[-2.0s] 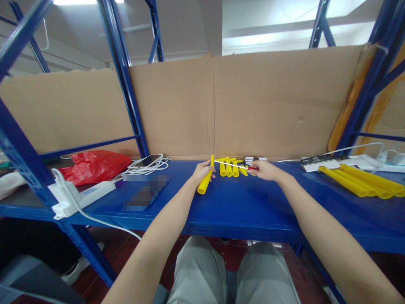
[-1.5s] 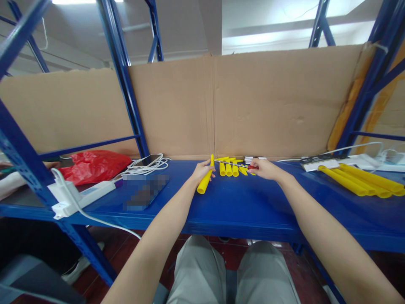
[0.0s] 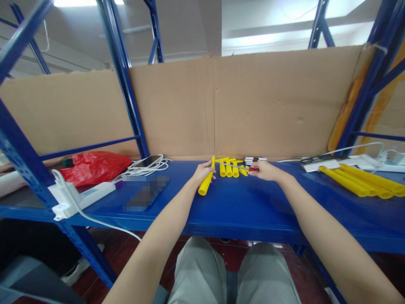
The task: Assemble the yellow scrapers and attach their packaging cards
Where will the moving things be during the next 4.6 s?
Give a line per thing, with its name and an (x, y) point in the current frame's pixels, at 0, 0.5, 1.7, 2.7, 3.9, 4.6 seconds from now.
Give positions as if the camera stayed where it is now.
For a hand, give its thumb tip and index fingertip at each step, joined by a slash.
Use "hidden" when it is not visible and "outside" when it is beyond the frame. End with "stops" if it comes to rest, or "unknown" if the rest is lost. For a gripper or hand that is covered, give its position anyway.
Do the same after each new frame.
yellow scraper with blade fitted: (207, 179) (207, 179) (208, 180) (210, 178) (211, 176) (221, 178)
red-handled screwdriver: (242, 167) (242, 168) (243, 169) (244, 167) (249, 180) (249, 177)
left hand: (215, 170)/(212, 160) (215, 170)/(212, 160) (215, 170)/(211, 160) (215, 170)/(208, 158) (216, 170)/(205, 159) (226, 173)/(220, 161)
right hand: (249, 173)/(252, 174) (250, 173)/(252, 171) (248, 174)/(251, 173) (249, 171)/(252, 173) (260, 182)/(260, 182) (256, 172)/(257, 175)

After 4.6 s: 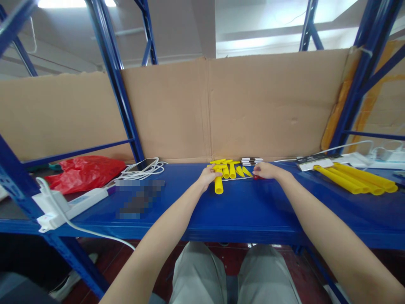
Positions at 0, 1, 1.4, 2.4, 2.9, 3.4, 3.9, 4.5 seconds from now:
yellow scraper with blade fitted: (218, 180) (223, 183) (220, 183) (200, 167) (204, 164) (203, 164) (208, 165) (229, 164)
black and white packaging card: (252, 160) (249, 161) (249, 147) (224, 159) (219, 164) (216, 162) (214, 163) (218, 157)
left hand: (223, 175)/(217, 162) (228, 178)/(223, 165) (227, 178)/(223, 165) (199, 160)/(197, 158) (205, 157)/(203, 155) (205, 161)/(202, 156) (204, 161)/(200, 157) (214, 158)/(208, 149)
right hand: (253, 173)/(254, 176) (252, 159)/(259, 158) (254, 148)/(261, 147) (231, 159)/(231, 157) (227, 164)/(227, 160) (224, 166)/(223, 160) (223, 165)/(221, 160) (228, 158)/(226, 155)

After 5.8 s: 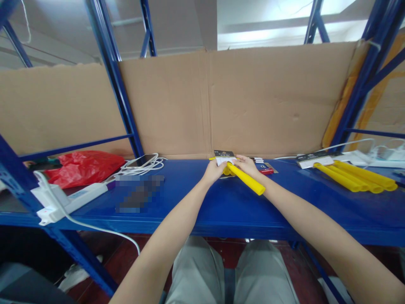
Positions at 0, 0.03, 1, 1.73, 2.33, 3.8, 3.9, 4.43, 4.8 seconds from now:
yellow scraper with blade fitted: (240, 175) (241, 175) (236, 181) (240, 181) (237, 175) (326, 171) (326, 172) (331, 177) (323, 174)
black and white packaging card: (225, 157) (225, 157) (225, 161) (228, 161) (219, 158) (303, 160) (301, 160) (302, 159) (304, 156)
left hand: (226, 162)/(230, 159) (226, 162)/(229, 159) (221, 161)/(216, 154) (221, 162)/(224, 160) (215, 159)/(216, 157) (218, 161)/(220, 160) (218, 161)/(220, 160) (220, 162)/(222, 161) (220, 169)/(222, 166)
right hand: (230, 160)/(231, 155) (230, 160)/(231, 155) (232, 161)/(232, 156) (236, 160)/(237, 154) (225, 169)/(224, 159) (306, 170)/(299, 168) (303, 170)/(298, 169) (307, 165)/(302, 166) (294, 161)/(291, 162)

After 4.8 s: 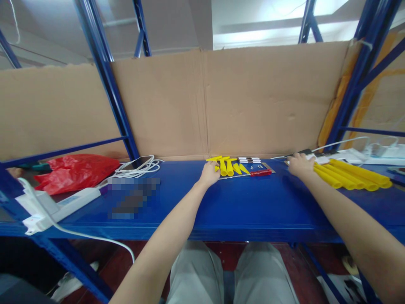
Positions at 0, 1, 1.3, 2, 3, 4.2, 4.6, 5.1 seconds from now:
yellow T-shaped scraper handle: (215, 165) (206, 168) (201, 172) (198, 175) (202, 175) stops
left hand: (217, 170)/(219, 167) (205, 175)/(213, 168) (205, 171)/(208, 170) (204, 175)/(205, 169) (209, 175)/(213, 166) (213, 173)/(217, 171) stops
right hand: (291, 161)/(288, 161) (265, 158)/(261, 158) (266, 158)/(262, 158) (265, 163)/(264, 166) (269, 169)/(272, 171) (265, 165)/(274, 166) stops

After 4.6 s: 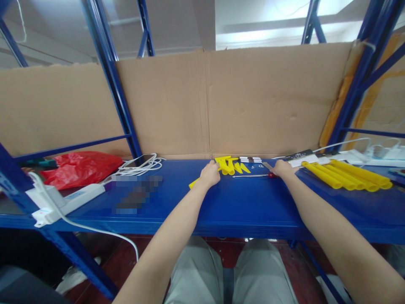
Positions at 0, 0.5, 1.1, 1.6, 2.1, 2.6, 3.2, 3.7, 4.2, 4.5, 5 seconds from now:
yellow T-shaped scraper handle: (204, 177) (205, 176) (205, 177) (210, 175) (212, 175) (212, 175) (213, 175) (211, 176) (213, 174) stops
metal scraper blade: (268, 165) (269, 165) (263, 156) (233, 163) (232, 164) (231, 163) (234, 163) (232, 164) (236, 167) (236, 166) (239, 169)
left hand: (215, 172)/(219, 170) (216, 171)/(219, 170) (216, 171)/(220, 170) (221, 171)/(224, 170) (223, 171)/(226, 170) (224, 171)/(226, 170) (225, 171)/(229, 170) (224, 173)/(229, 163) (226, 173)/(234, 167) (226, 172)/(236, 164) (227, 173)/(238, 167)
right hand: (266, 166)/(275, 166) (267, 166)/(275, 167) (266, 158)/(265, 161) (237, 164)/(241, 166) (235, 168)/(241, 173) (236, 168)/(242, 172) (236, 169)/(239, 171) (232, 170)/(237, 172) (236, 175)/(240, 176) (237, 174)/(242, 175) (237, 164)/(241, 169)

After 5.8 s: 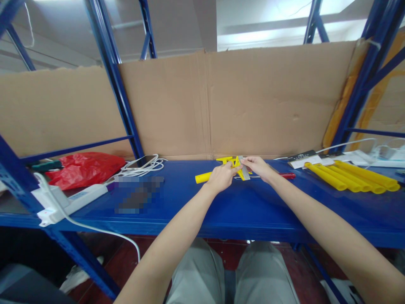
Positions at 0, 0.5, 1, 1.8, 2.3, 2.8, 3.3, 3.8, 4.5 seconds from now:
yellow plastic clamp plate: hidden hidden (246, 169) (246, 169) (247, 169) (245, 168) (251, 160) (253, 155) (243, 161)
left hand: (233, 172)/(241, 167) (228, 172)/(237, 164) (228, 172)/(236, 166) (229, 174)/(235, 167) (230, 174)/(235, 168) (230, 173)/(235, 169) (229, 174)/(235, 167) (230, 174)/(235, 167) (230, 175)/(234, 162)
right hand: (239, 160)/(242, 166) (239, 170)/(241, 171) (246, 164)/(244, 168) (248, 171)/(249, 174) (247, 172)/(250, 173) (247, 170)/(248, 167) (254, 158)/(253, 159) (255, 149)/(251, 152) (242, 160)/(241, 160)

